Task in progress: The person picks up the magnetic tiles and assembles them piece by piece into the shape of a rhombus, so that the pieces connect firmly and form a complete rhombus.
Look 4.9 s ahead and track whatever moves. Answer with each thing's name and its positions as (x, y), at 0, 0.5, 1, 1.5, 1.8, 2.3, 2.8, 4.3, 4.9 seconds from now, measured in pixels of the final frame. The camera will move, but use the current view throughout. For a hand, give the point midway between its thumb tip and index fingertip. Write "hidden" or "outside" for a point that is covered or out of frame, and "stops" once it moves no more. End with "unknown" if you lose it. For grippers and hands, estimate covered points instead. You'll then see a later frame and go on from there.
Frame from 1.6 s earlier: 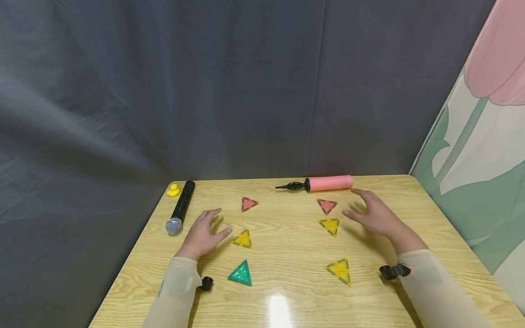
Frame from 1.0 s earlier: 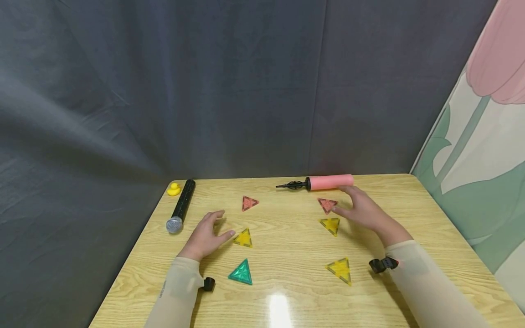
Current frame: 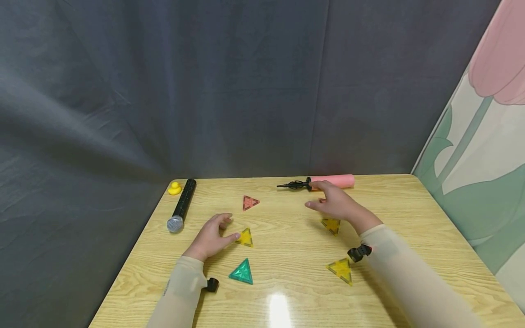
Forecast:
left hand: (242, 224) (244, 226) (247, 231) (248, 234) stops
right hand: (313, 193) (303, 195) (291, 199) (279, 201) (273, 203) (266, 203) (262, 201) (253, 202) (252, 203)

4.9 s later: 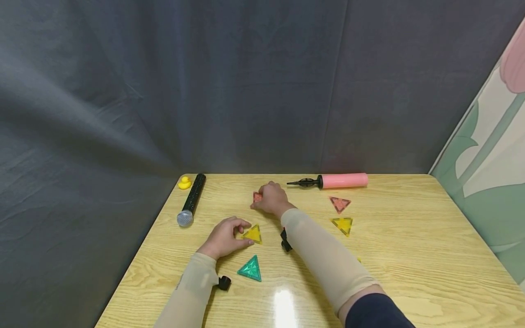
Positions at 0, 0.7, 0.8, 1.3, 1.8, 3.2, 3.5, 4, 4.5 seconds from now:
red triangular magnetic tile: (258, 198) (259, 198) (259, 198) (260, 199) (265, 200) (271, 200) (270, 200) (270, 205) (270, 210)
right hand: (261, 200) (262, 201) (262, 201) (264, 202) (267, 204) (278, 199) (279, 200) (279, 205) (278, 211)

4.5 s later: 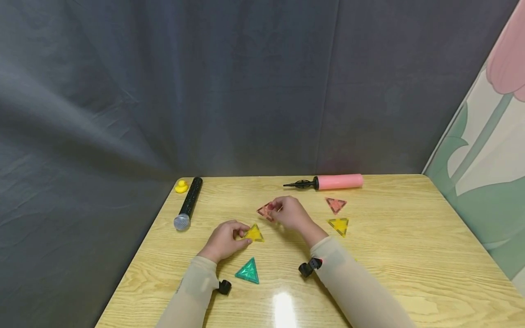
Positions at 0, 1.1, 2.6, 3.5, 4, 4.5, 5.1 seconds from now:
red triangular magnetic tile: (267, 211) (264, 221) stops
left hand: (257, 235) (257, 235) (259, 239) (259, 239) (260, 240) (259, 239) (257, 247)
right hand: (275, 213) (272, 223) (272, 237) stops

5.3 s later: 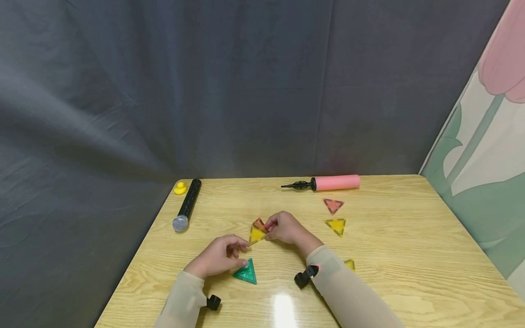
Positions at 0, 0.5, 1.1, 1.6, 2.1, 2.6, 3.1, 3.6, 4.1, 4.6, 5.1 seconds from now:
green triangular magnetic tile: (247, 272) (247, 272) (247, 272) (248, 272) (248, 271) (247, 270) (246, 265) (247, 262) (248, 260) (247, 254) (245, 248)
left hand: (255, 254) (255, 267) (256, 272) (259, 271) (258, 270) (257, 269) (256, 262) (255, 257) (254, 252) (251, 247) (248, 241)

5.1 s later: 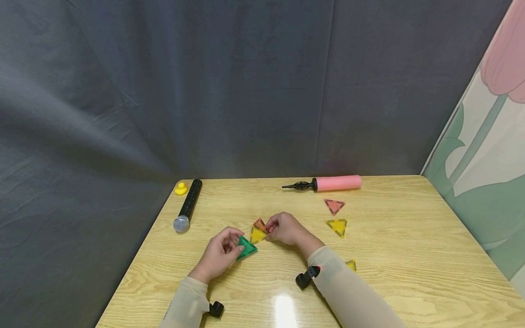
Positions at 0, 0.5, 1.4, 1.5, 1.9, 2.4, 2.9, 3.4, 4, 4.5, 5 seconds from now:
green triangular magnetic tile: (246, 249) (243, 240) (240, 228) (240, 227) (241, 224) (246, 226) (247, 227) stops
left hand: (249, 241) (246, 233) (243, 223) (244, 223) (245, 223) (249, 226) (251, 228) (253, 230) (255, 231) stops

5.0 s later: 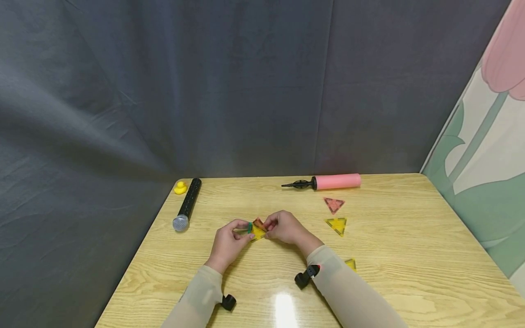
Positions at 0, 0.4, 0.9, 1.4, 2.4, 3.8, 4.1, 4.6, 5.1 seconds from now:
right hand: (270, 234) (269, 234) (269, 234) (269, 234) (269, 234) (300, 230) (312, 229) (333, 218) (345, 217)

